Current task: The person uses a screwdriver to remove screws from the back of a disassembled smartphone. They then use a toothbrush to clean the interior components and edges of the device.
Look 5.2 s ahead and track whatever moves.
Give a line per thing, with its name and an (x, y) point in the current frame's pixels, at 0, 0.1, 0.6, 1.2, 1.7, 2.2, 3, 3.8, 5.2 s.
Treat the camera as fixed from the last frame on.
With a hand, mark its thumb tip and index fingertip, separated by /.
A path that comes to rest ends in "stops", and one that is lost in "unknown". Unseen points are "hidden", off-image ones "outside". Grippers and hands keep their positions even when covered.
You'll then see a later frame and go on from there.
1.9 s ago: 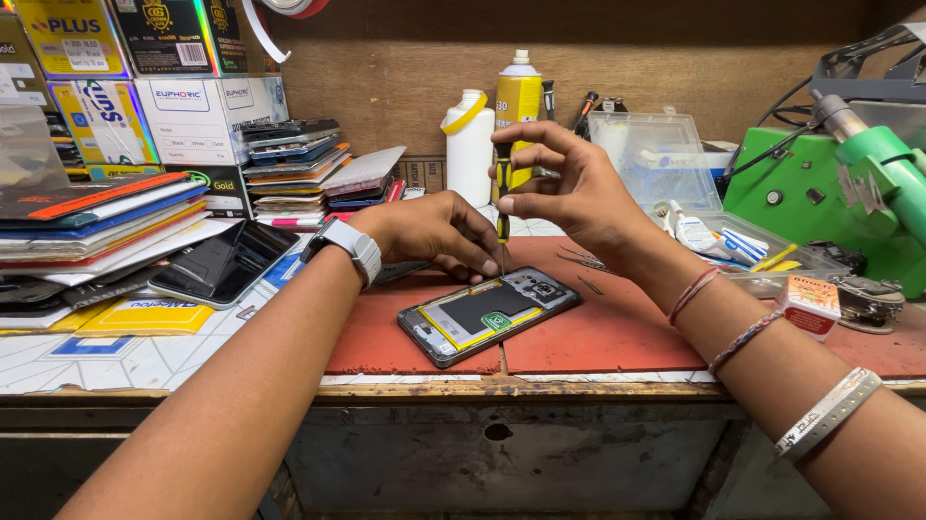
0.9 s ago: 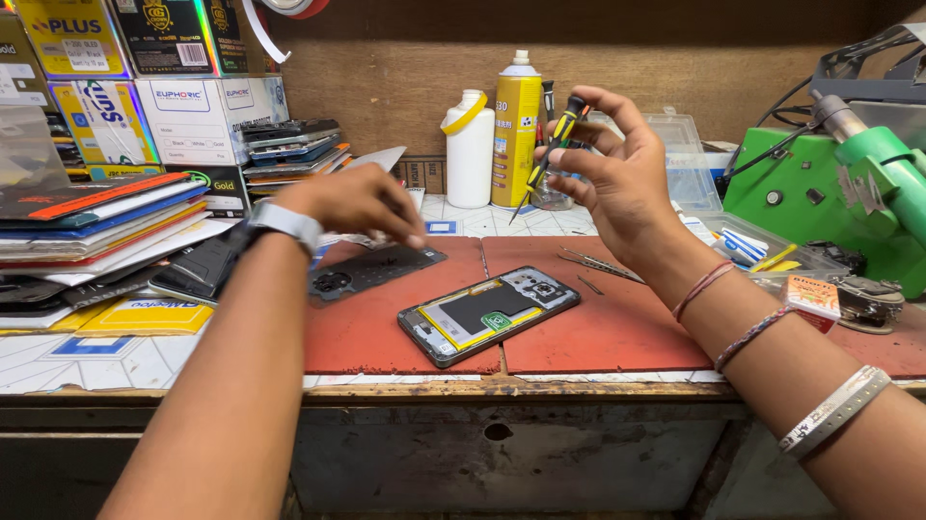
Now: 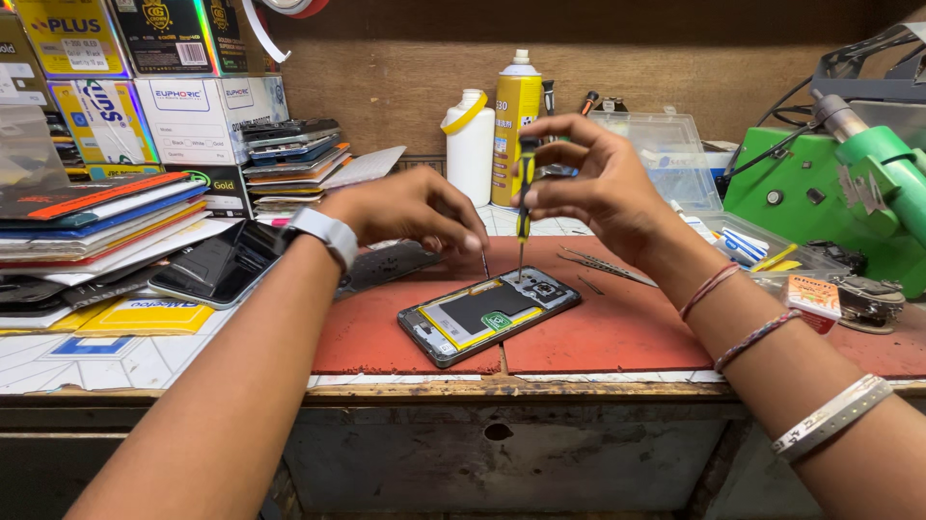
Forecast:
left hand: (471, 246)/(478, 245) (481, 268)/(486, 268) (483, 275)/(486, 275) (484, 271)/(485, 274) (485, 272)/(486, 273) (490, 270)/(487, 272) (510, 268)/(512, 270) stops
right hand: (531, 200)/(525, 135) (532, 207)/(518, 149) (532, 206)/(519, 148) (533, 204)/(520, 149) (527, 209)/(516, 149) (515, 216)/(515, 152) (526, 201)/(541, 149) (525, 201)/(533, 150) (528, 210)/(538, 153)

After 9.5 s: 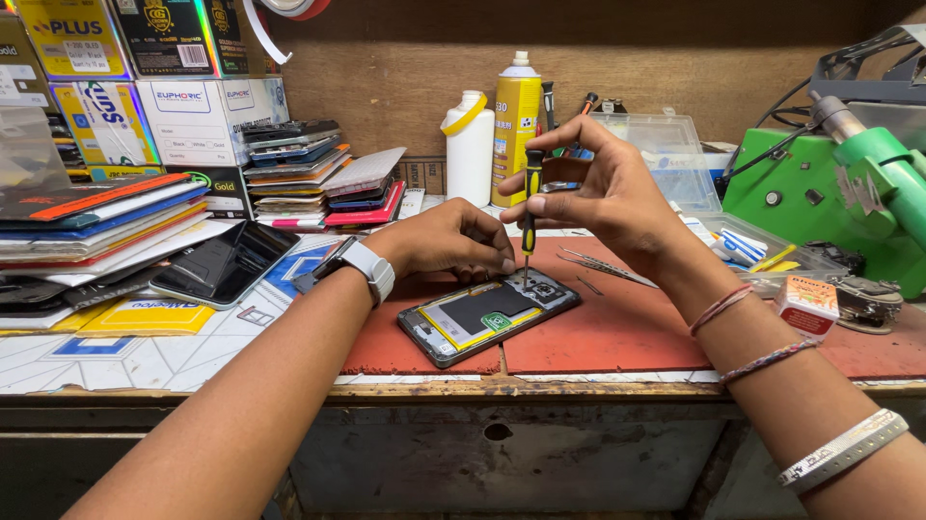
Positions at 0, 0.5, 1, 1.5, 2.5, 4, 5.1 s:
yellow and black screwdriver: (531, 209) (528, 210) (529, 209) (530, 210) (540, 192) (576, 178) (611, 167)
opened smartphone: (489, 315) (489, 315) (489, 315) (489, 315) (489, 315) (489, 315) (520, 252)
left hand: (509, 270)/(509, 270) (507, 269)/(509, 269) (508, 268)/(510, 269) (508, 268)/(510, 268) (508, 253)/(516, 257) (467, 235)/(461, 225) (516, 292)/(529, 206)
right hand: (534, 204)/(539, 153) (533, 210)/(536, 154) (531, 217)/(529, 154) (529, 215)/(534, 153) (549, 187)/(555, 128) (582, 171)/(599, 116) (619, 155)/(658, 111)

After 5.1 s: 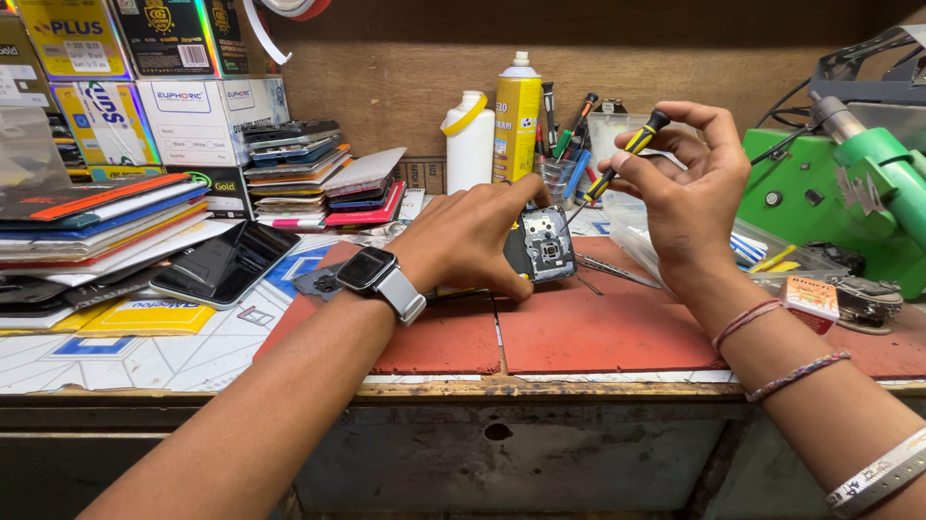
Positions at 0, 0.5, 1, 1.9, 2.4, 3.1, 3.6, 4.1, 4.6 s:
yellow and black screwdriver: (613, 166) (610, 169) (609, 172) (591, 199) (582, 211) (578, 214) stops
opened smartphone: (521, 251) (522, 251) (522, 254) (490, 299) stops
left hand: (518, 292)/(530, 206) (519, 294)/(538, 202) (523, 293)/(537, 204) (517, 323)/(539, 280) (523, 324)/(539, 274) (524, 326)/(539, 273) (539, 318)/(541, 279) (544, 276)/(545, 267) (542, 226)/(556, 225)
right hand: (621, 154)/(661, 110) (617, 158)/(655, 112) (617, 160)/(654, 113) (600, 187)/(614, 132) (587, 201)/(594, 148) (574, 206)/(585, 151) (570, 202)/(579, 152) (582, 188)/(588, 151) (583, 191)/(582, 154)

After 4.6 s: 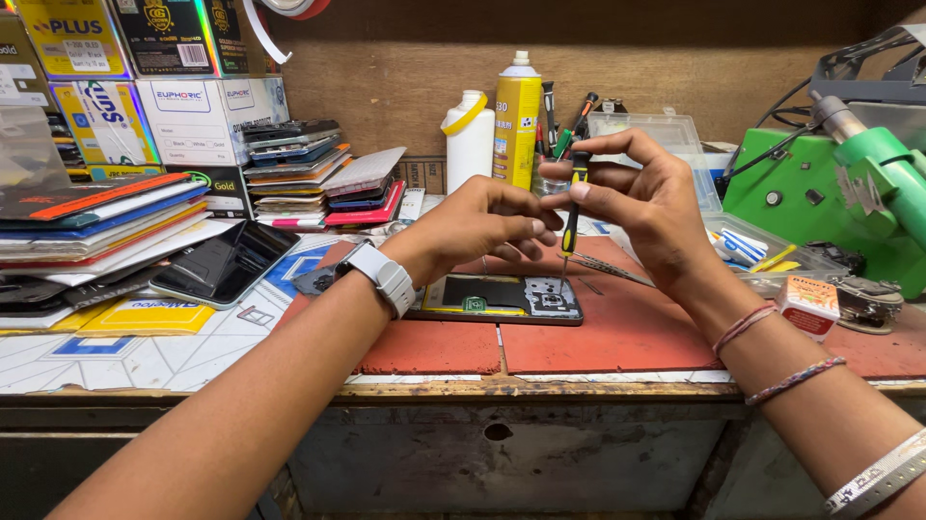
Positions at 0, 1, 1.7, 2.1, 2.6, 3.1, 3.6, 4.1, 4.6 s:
left hand: (541, 226)/(555, 225) (574, 241)/(563, 242) (570, 236)/(578, 234) (585, 245)/(550, 241) (579, 246)/(554, 241) (580, 237)/(555, 236) (568, 238)/(574, 240) (553, 230)/(575, 235) (568, 243)/(550, 246)
right hand: (581, 190)/(580, 154) (589, 186)/(575, 154) (590, 188)/(571, 152) (587, 191)/(567, 150) (599, 197)/(568, 150) (598, 198)/(567, 149) (588, 206)/(566, 148) stops

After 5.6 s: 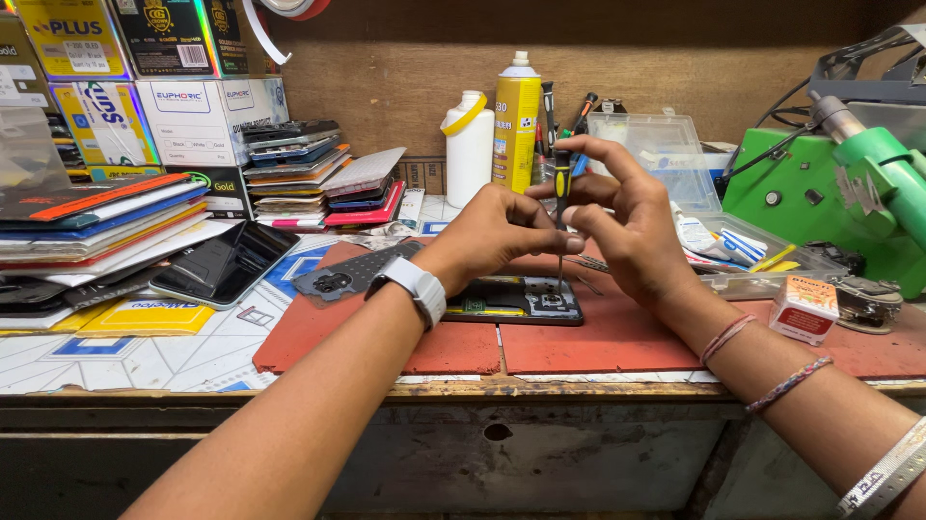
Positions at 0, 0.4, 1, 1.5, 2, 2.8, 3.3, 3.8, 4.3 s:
yellow and black screwdriver: (561, 214) (568, 214) (578, 202) (587, 190) (583, 189) (579, 198) (583, 195) (591, 185) (614, 186)
left hand: (573, 245)/(550, 253) (540, 212)/(539, 232) (534, 224)/(541, 240) (551, 273)/(549, 269) (408, 236)/(414, 221) (399, 248)/(385, 239) (466, 293)/(490, 254) (482, 328)/(483, 263) (510, 307)/(510, 259)
right hand: (578, 213)/(561, 144) (571, 214)/(568, 145) (584, 199)/(586, 135) (593, 186)/(613, 124) (586, 190)/(607, 125) (582, 199)/(596, 132) (585, 192)/(605, 128) (592, 186)/(617, 123) (614, 183)/(620, 133)

